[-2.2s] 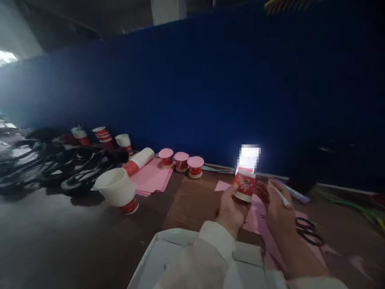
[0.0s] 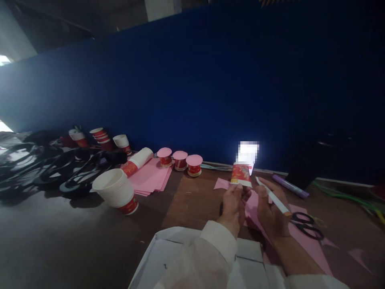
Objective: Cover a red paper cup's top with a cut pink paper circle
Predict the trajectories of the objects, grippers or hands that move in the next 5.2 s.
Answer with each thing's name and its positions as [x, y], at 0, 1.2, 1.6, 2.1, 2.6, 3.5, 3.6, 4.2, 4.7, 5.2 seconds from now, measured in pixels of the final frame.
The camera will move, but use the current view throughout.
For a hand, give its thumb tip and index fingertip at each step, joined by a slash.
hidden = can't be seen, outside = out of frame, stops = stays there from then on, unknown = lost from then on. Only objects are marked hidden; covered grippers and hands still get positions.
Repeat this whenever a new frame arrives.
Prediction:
right hand: [260, 187]/[258, 180] [254, 187]/[251, 186] [253, 187]/[251, 188] [253, 187]/[252, 189] [254, 186]/[252, 186] [257, 185]/[256, 188] stops

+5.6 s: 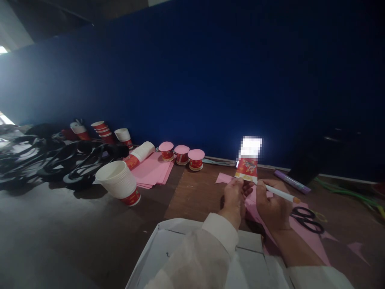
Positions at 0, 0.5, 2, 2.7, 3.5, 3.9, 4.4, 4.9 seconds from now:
red paper cup: [247, 170] [248, 170] [263, 177] [263, 177] [241, 168] stops
white marker with orange end: [281, 193] [282, 194] [282, 189] [280, 188] [271, 195] [269, 194] stops
left hand: [246, 174]/[243, 179] [244, 174]/[244, 179] [253, 180]/[253, 185] [264, 184]/[260, 189] [245, 175]/[244, 179] [247, 175]/[245, 181] stops
right hand: [260, 181]/[259, 185] [262, 180]/[260, 182] [266, 172]/[264, 174] [264, 171]/[262, 177] [253, 183]/[253, 181] stops

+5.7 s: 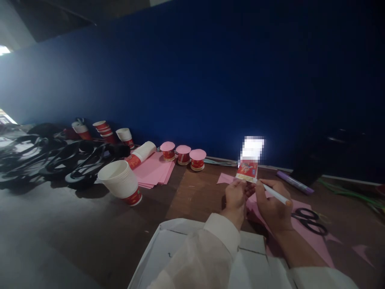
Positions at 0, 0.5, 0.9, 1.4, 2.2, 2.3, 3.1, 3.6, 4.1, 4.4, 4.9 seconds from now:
white marker with orange end: [275, 193] [274, 193] [274, 194] [277, 195] [275, 194] [276, 194] [277, 194] [279, 193] [279, 195] [283, 191] [281, 190]
left hand: [247, 178]/[247, 180] [247, 177]/[244, 180] [248, 178]/[247, 179] [245, 177]/[244, 178] [244, 176]/[244, 178] [244, 177]/[244, 179] [243, 177]/[243, 179] [242, 178]/[243, 179] [241, 178]/[242, 179] [239, 177]/[242, 177] [243, 175]/[242, 177]
right hand: [258, 181]/[258, 182] [257, 182]/[257, 183] [256, 182]/[256, 182] [259, 182]/[258, 183] [256, 182]/[256, 183] [257, 182]/[257, 183] [259, 183]/[258, 184] [261, 181]/[261, 183] [260, 182]/[260, 183] [270, 178]/[268, 174] [267, 179]/[267, 176]

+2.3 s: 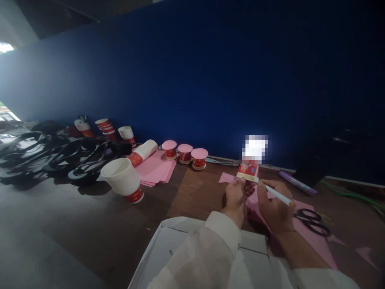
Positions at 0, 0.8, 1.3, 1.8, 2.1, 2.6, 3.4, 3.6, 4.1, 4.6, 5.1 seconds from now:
white marker with orange end: [278, 194] [279, 194] [281, 194] [282, 195] [285, 191] [283, 190] [274, 194] stops
left hand: [246, 176]/[246, 178] [245, 177]/[245, 179] [244, 177]/[244, 178] [243, 177]/[244, 178] [241, 177]/[244, 177] [245, 175]/[244, 177] [248, 174]/[247, 180] [248, 175]/[247, 181] [248, 176]/[248, 182] [249, 178]/[250, 182] [251, 184]/[256, 188]
right hand: [259, 182]/[259, 183] [261, 183]/[260, 184] [263, 181]/[263, 182] [263, 182]/[262, 183] [273, 178]/[270, 174] [269, 179]/[269, 176] [258, 183]/[256, 181] stops

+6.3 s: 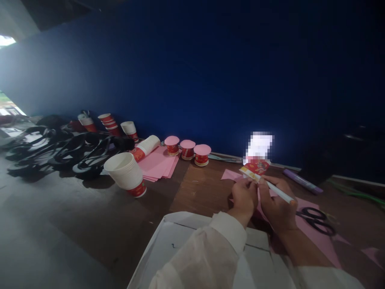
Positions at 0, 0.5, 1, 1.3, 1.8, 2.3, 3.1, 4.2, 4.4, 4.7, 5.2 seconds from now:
red paper cup: [255, 169] [257, 169] [256, 169] [254, 168] [253, 167] [252, 167] [250, 164] [250, 165] [249, 165] [247, 163] [247, 163]
left hand: [256, 181]/[264, 185] [257, 183]/[265, 185] [256, 182]/[264, 187] [255, 181]/[259, 185] [255, 180]/[259, 185] [256, 180]/[258, 184] [255, 173]/[253, 178] [254, 173]/[253, 178] [251, 174]/[252, 175] [247, 173]/[249, 173] [248, 172]/[248, 173]

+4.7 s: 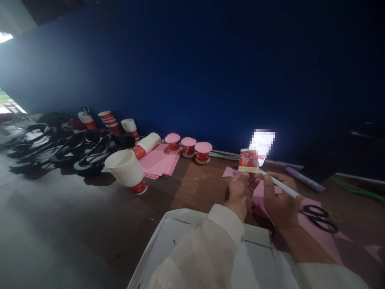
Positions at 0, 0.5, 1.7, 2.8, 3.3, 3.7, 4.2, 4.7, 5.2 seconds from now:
red paper cup: [248, 161] [249, 160] [250, 162] [252, 163] [249, 160] [245, 157] [249, 158] [242, 159] [221, 166]
white marker with orange end: [283, 186] [282, 187] [286, 186] [285, 186] [283, 187] [275, 185] [278, 185] [281, 185] [258, 197]
left hand: [249, 171]/[251, 171] [249, 170]/[250, 170] [243, 171]/[247, 171] [243, 172]/[247, 172] [244, 170]/[247, 170] [245, 167]/[246, 169] [251, 168]/[252, 172] [245, 170]/[246, 172] [227, 175]/[228, 178]
right hand: [267, 176]/[266, 174] [265, 177]/[264, 176] [268, 176]/[266, 175] [267, 176]/[265, 176] [266, 177]/[263, 174] [268, 178]/[266, 170] [270, 178]/[269, 170] [275, 177]/[272, 170] [249, 189]/[252, 185]

